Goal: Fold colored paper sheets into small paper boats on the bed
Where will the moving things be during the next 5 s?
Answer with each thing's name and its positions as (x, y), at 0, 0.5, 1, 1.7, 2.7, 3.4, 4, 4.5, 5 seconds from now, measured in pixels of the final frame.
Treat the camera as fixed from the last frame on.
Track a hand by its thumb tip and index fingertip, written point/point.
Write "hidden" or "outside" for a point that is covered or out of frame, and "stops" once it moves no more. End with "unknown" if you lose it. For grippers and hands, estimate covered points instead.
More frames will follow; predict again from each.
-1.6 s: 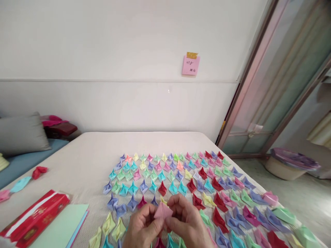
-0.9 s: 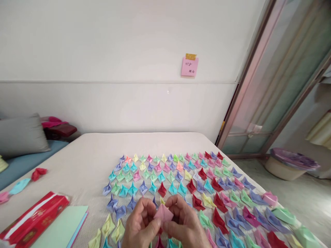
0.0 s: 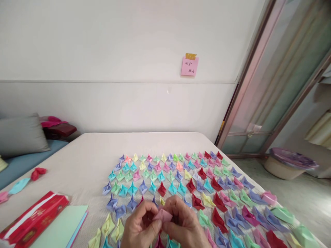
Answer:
left hand: (162, 217)/(160, 218) (166, 215)/(166, 219) (162, 215)/(160, 217) (161, 215)/(158, 218) (162, 218)/(159, 219) (157, 212)/(159, 217) (158, 216)/(148, 210) (156, 208)/(150, 203) (155, 207)/(146, 202)
right hand: (159, 221)/(168, 219) (160, 218)/(168, 220) (159, 217)/(163, 222) (160, 217)/(160, 219) (163, 218)/(166, 222) (162, 217)/(164, 220) (159, 217)/(163, 221) (161, 218)/(165, 221) (159, 217)/(164, 224)

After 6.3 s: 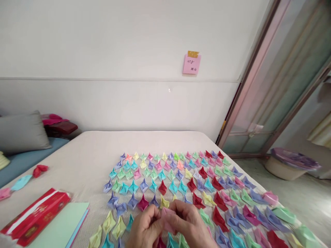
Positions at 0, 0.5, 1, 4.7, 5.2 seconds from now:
folded pink paper: (168, 219) (171, 230) (167, 228) hidden (159, 226)
right hand: (163, 207)/(171, 224) (167, 214)/(173, 223) (166, 224)/(166, 218) unknown

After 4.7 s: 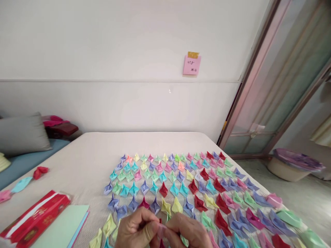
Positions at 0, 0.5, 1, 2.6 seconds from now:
folded pink paper: hidden (160, 231) (165, 218) (158, 211)

